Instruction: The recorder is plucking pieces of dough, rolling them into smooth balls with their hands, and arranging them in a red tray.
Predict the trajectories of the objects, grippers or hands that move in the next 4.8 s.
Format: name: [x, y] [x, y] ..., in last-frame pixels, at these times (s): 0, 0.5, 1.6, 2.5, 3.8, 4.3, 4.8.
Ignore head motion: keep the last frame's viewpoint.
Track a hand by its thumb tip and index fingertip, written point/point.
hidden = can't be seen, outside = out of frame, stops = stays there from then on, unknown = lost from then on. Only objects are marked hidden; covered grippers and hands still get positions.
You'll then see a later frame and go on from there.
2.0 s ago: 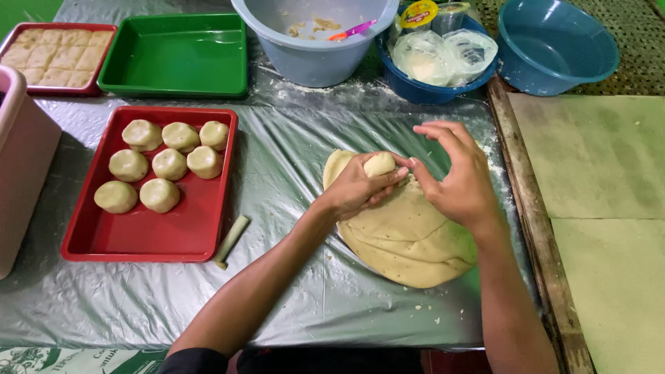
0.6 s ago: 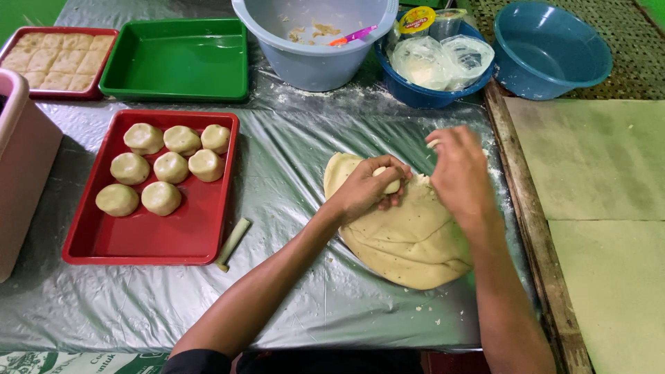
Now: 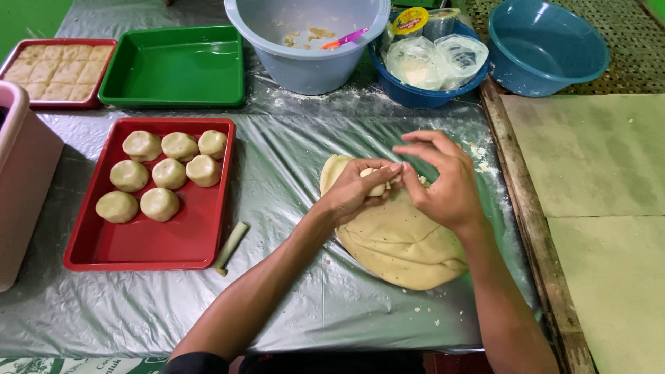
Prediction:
left hand: [396, 166]/[401, 174] [385, 168]/[376, 190] [358, 142]/[411, 160] [403, 177]/[378, 204] [380, 161]/[405, 164] [397, 176]/[398, 177] [402, 182]/[380, 197]
right hand: [403, 165]/[392, 151] [393, 158]/[389, 142] [369, 184]/[355, 176] [432, 183]/[428, 174] [427, 166]/[422, 150] [412, 170]/[402, 168] [413, 153]/[408, 148]

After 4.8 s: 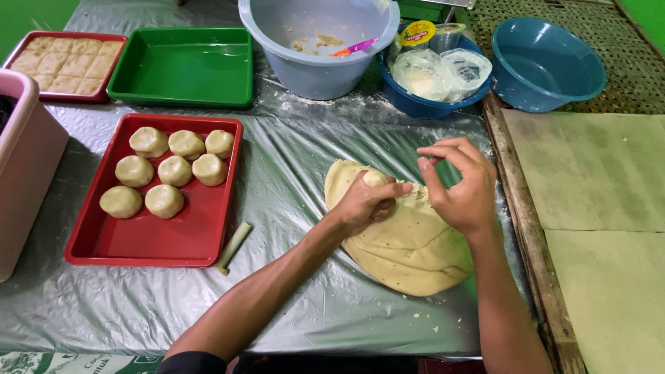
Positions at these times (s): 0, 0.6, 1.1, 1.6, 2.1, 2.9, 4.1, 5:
pale dough ball: [375, 183] [385, 182] [393, 190] [405, 199] [384, 185] [387, 190] [400, 188] [401, 196]
left hand: [408, 187]/[386, 201] [402, 191]/[411, 179] [364, 149]/[425, 184] [376, 154]/[417, 168] [398, 178]/[406, 177] [389, 165]/[405, 186] [410, 199]/[410, 193] [408, 200]/[411, 194]
right hand: [421, 160]/[417, 154] [397, 182]/[384, 156] [398, 170]/[390, 183] [398, 170]/[394, 207] [379, 198]/[384, 146] [376, 205]/[379, 154] [381, 203]/[387, 173] [385, 210]/[384, 148]

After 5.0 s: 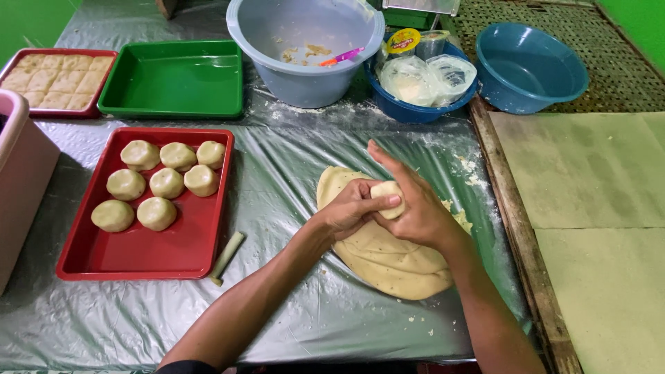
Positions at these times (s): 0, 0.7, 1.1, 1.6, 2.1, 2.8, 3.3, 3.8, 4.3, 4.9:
left hand: [395, 202]/[399, 196] [391, 196]/[392, 171] [394, 200]/[396, 171] [391, 201]/[390, 191] [392, 199]/[397, 188] [382, 194]/[388, 191] [401, 213]/[401, 189] [396, 212]/[400, 189] [386, 194]/[392, 185] [399, 206]/[399, 160]
right hand: [372, 213]/[368, 151] [373, 210]/[372, 149] [372, 206]/[378, 186] [371, 198]/[378, 184] [364, 204]/[366, 188] [358, 209]/[371, 194] [367, 220]/[363, 186] [377, 211]/[374, 182] [365, 200]/[371, 185] [364, 207]/[369, 189]

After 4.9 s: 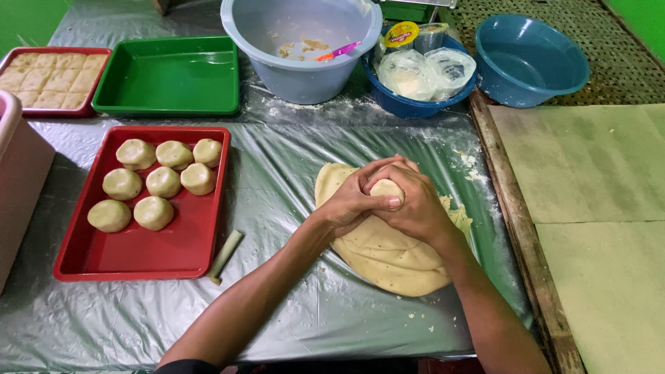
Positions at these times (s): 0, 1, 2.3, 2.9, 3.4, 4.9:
pale dough ball: [387, 194] [388, 186] [387, 190] [390, 190] [382, 193] [379, 176]
left hand: [400, 203]/[400, 156] [399, 178]/[382, 152] [404, 191]/[397, 192] [390, 191]/[392, 187] [397, 192]/[391, 155] [392, 177]/[388, 179]
right hand: [365, 205]/[370, 186] [372, 201]/[366, 176] [366, 194]/[367, 181] [370, 202]/[366, 168] [365, 206]/[367, 172] [375, 188]/[379, 159]

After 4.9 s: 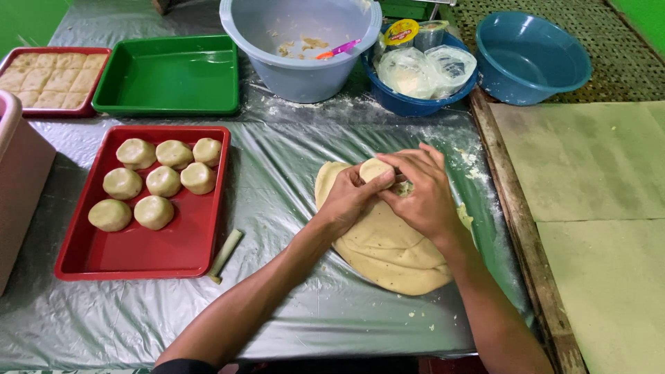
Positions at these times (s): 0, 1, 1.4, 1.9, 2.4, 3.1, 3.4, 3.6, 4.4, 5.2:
pale dough ball: [377, 173] [390, 193] [389, 195] [385, 190] [387, 176] [377, 183] [381, 183] [378, 188] [390, 189] [397, 186]
left hand: [391, 174]/[387, 177] [392, 195]/[389, 158] [393, 193]/[388, 154] [379, 178]/[382, 149] [402, 192]/[388, 161] [390, 179]/[395, 180] [392, 180]/[395, 184] [391, 184]/[397, 184] [395, 195]/[397, 185] [388, 170]/[397, 177]
right hand: [373, 186]/[377, 157] [367, 200]/[370, 181] [367, 205]/[368, 172] [365, 211]/[369, 164] [387, 189]/[382, 157] [368, 201]/[369, 159] [369, 202]/[377, 166] [367, 215]/[366, 168] [370, 201]/[373, 174] [384, 201]/[384, 172]

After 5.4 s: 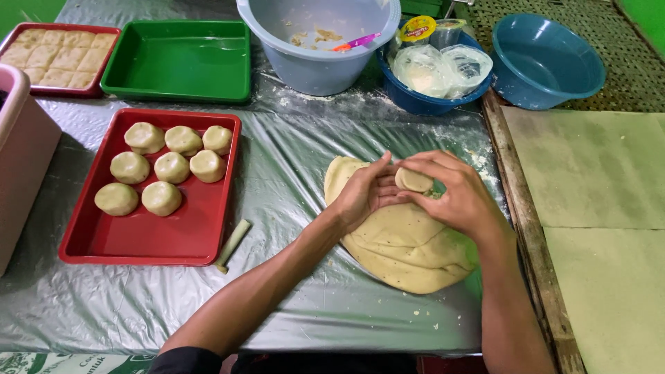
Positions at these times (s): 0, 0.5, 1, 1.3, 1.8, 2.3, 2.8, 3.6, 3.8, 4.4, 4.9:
pale dough ball: [414, 180] [413, 183] [406, 180] [411, 173] [365, 154] [197, 200] [198, 199] [205, 198] stops
left hand: [387, 149]/[409, 171] [402, 174]/[410, 180] [392, 155]/[414, 177] [373, 145]/[413, 179] [385, 162]/[416, 171] [394, 156]/[420, 183] [395, 159]/[417, 183] [357, 185]/[370, 180] [370, 173]/[388, 168] [455, 228]/[466, 200] [471, 229]/[462, 212]
right hand: [403, 196]/[402, 167] [398, 194]/[403, 164] [394, 200]/[395, 160] [404, 190]/[405, 157] [372, 188]/[349, 138] [209, 215]/[185, 196] [209, 213]/[189, 188] [248, 202]/[237, 196] [342, 171]/[328, 164] [474, 228]/[468, 206] [463, 234]/[471, 217]

